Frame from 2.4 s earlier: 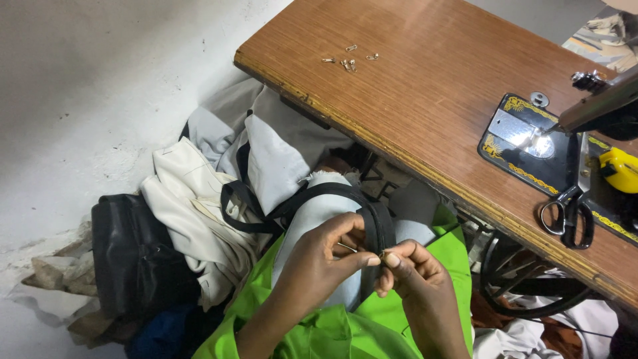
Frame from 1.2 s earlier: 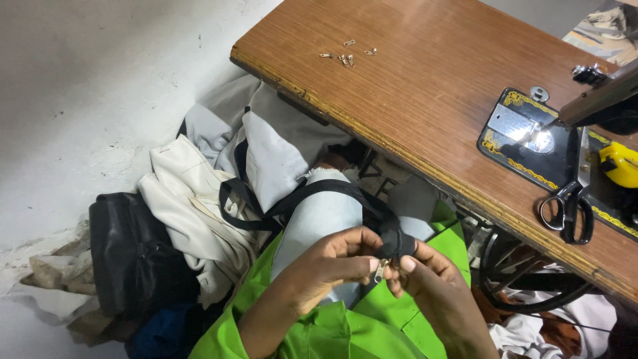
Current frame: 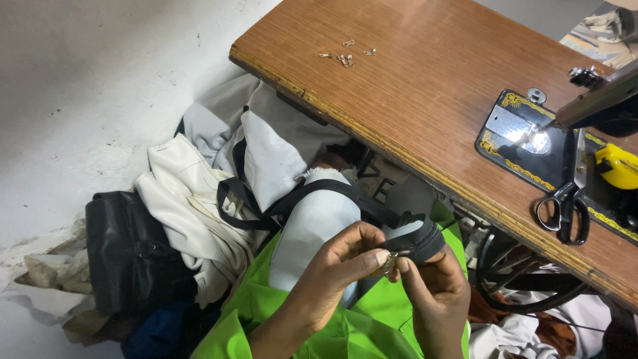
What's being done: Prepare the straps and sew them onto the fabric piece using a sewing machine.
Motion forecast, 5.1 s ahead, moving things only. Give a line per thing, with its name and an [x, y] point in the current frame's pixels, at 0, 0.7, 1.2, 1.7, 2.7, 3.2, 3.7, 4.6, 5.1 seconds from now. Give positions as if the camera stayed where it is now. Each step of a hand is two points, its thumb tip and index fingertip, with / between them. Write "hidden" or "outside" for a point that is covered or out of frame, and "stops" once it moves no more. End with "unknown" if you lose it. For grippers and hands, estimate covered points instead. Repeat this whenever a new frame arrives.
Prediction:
black zipper strap: [344, 189] [342, 189] [344, 190] [343, 190] [339, 189] [339, 188] [300, 225] [308, 221] [323, 217]
single metal zipper slider: [390, 261] [393, 262] [387, 258] [379, 254] [384, 248] [389, 249] hidden hidden hidden
black-handled scissors: [572, 189] [572, 189] [572, 189] [572, 189] [572, 189] [572, 189] [572, 189] [572, 184] [409, 295]
left hand: [383, 253]/[385, 249] [387, 255]/[385, 252] [382, 253]/[385, 248] [376, 255]/[382, 245] [377, 253]/[382, 233] [381, 249]/[383, 246] [272, 182]/[268, 171] [383, 246]/[380, 238] [350, 212]/[341, 220]
right hand: [401, 260]/[405, 266] [401, 263]/[407, 265] [395, 261]/[401, 271] [386, 260]/[384, 259] [388, 255]/[390, 265] [387, 257]/[377, 266] [358, 316]/[372, 328] [554, 200]/[561, 211] outside/[405, 338]

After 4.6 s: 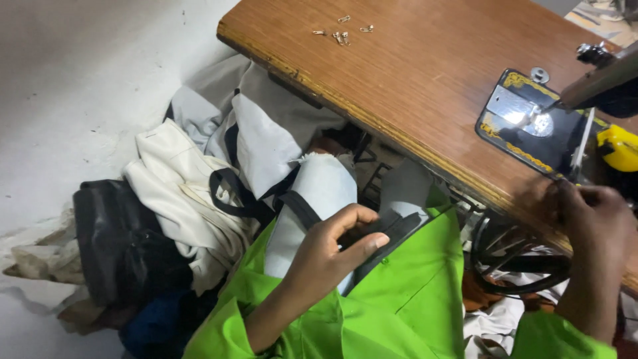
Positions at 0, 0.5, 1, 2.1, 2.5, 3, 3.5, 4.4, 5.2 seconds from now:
black zipper strap: [304, 211] [320, 207] [325, 217] [277, 210] [273, 202] [272, 191] [273, 191] [280, 193] [289, 200]
bunch of metal zipper sliders: [341, 36] [341, 36] [341, 36] [341, 36] [341, 36] [328, 22] [351, 32] [357, 34] [481, 82]
black-handled scissors: [576, 172] [406, 283] [381, 272] [585, 175] [574, 203] stops
left hand: [382, 238]/[379, 228] [348, 203]/[338, 211] [352, 212]/[340, 220] [349, 210]/[342, 215] [339, 202]/[333, 210] [325, 194]/[319, 205] [328, 197]/[321, 207] [334, 199]/[329, 208] [344, 214]/[337, 220]
right hand: [556, 188]/[562, 199] [443, 356]/[401, 325] [384, 323]/[385, 321] [556, 190]/[558, 178] [355, 42]/[387, 8] [320, 28]/[319, 24] [356, 39]/[364, 10] [358, 33]/[357, 31] [493, 81]/[499, 81]

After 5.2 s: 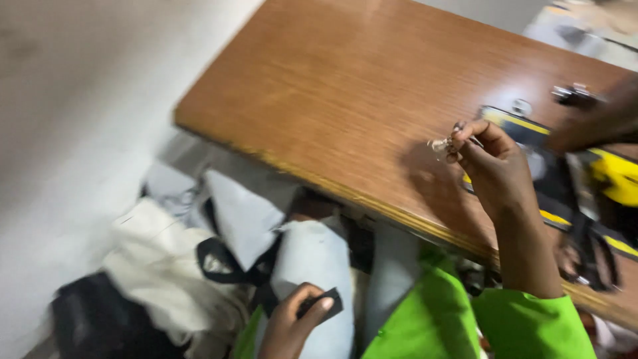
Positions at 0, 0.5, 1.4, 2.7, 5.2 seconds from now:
bunch of metal zipper sliders: [444, 146] [512, 168] [628, 206] stops
left hand: [329, 302]/[324, 308] [338, 293]/[333, 308] [341, 298]/[337, 310] [341, 297]/[339, 310] [286, 87]/[251, 51]
right hand: [456, 140]/[463, 141] [633, 208]/[624, 197] [522, 214]/[514, 206] [608, 214]/[604, 210] unknown

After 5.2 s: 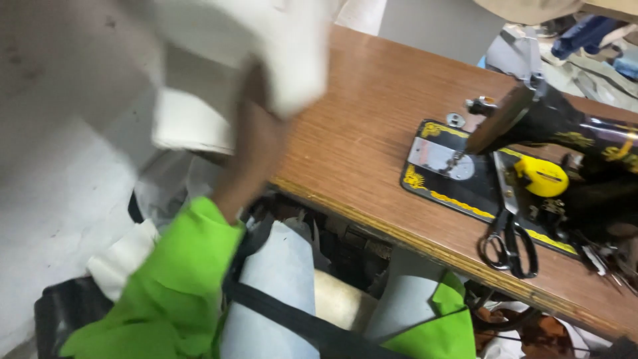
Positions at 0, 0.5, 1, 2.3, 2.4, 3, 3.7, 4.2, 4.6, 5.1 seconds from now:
black zipper strap: hidden [341, 322] [413, 282] [389, 267] [383, 266] [379, 257] [376, 286] [489, 247] [432, 277] [434, 186]
white fabric piece: [244, 65] [344, 125] [329, 131] [310, 146] [311, 145] [306, 146] [304, 162] stops
left hand: [250, 103]/[220, 74] [299, 196]/[319, 156] [334, 230]/[350, 224] [414, 195]/[410, 178] [433, 191]/[423, 165] [417, 174]/[418, 158] [436, 160]/[428, 155] [426, 172]/[433, 177] [428, 171]/[433, 163] [427, 168]/[431, 159]

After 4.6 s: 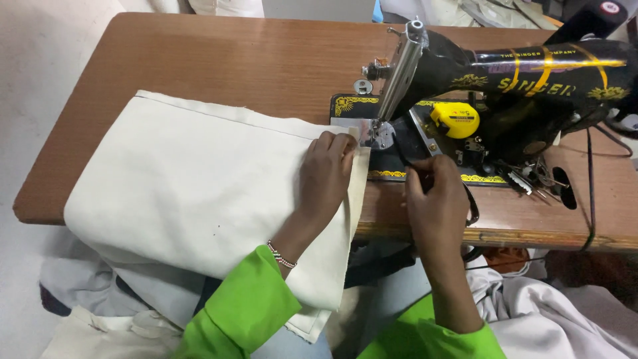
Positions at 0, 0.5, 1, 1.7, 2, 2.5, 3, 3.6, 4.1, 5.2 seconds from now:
black zipper strap: [384, 264] [361, 167] [362, 184] [362, 206] [383, 220] [385, 202] [394, 205] stops
white fabric piece: [214, 199] [212, 197] [213, 195] [222, 190] [242, 185] [257, 181] [267, 178] [261, 174] [248, 182] [249, 180]
left hand: [349, 154]/[351, 145] [347, 151]/[347, 142] [361, 157]/[358, 143] [364, 192]/[365, 155] [380, 183]/[378, 153] [378, 182]/[385, 148] [386, 170]/[389, 139] [385, 161]/[385, 138] [380, 161]/[379, 139] [379, 162]/[381, 144]
right hand: [411, 170]/[413, 169] [357, 182]/[361, 172] [352, 185]/[356, 170] [376, 175]/[367, 155] [396, 145]/[388, 132] [403, 117]/[391, 101] [398, 116]/[388, 101] [396, 109]/[389, 95] [394, 107]/[387, 95] [425, 110]/[417, 118]

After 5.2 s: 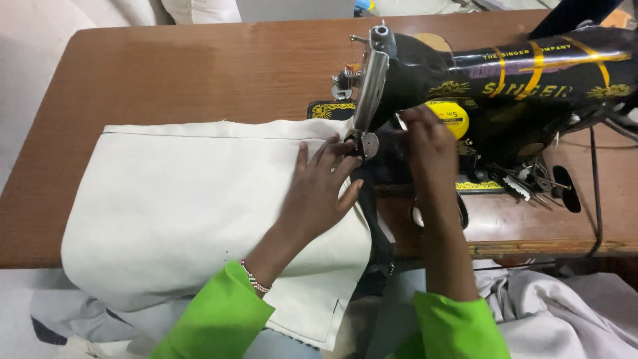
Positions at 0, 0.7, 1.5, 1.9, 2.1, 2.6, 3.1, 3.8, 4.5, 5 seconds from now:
black zipper strap: [376, 229] [377, 226] [378, 231] [379, 231] [379, 229] [381, 232] [376, 217] [389, 191] [363, 193] [362, 184]
left hand: [359, 181]/[359, 161] [360, 178]/[359, 157] [357, 176]/[356, 172] [353, 173]/[360, 164] [354, 173]/[361, 160] [345, 173]/[352, 170] [342, 176]/[358, 164] [361, 197]/[374, 199] [349, 204]/[352, 203] [348, 193]/[361, 168]
right hand: [407, 117]/[399, 126] [561, 143]/[540, 161] [607, 120]/[579, 138] [564, 142]/[540, 160] [602, 132]/[574, 158] [575, 139]/[556, 161] [400, 207]/[399, 193] [393, 194]/[390, 194] [361, 211]/[359, 200] [368, 214]/[367, 194]

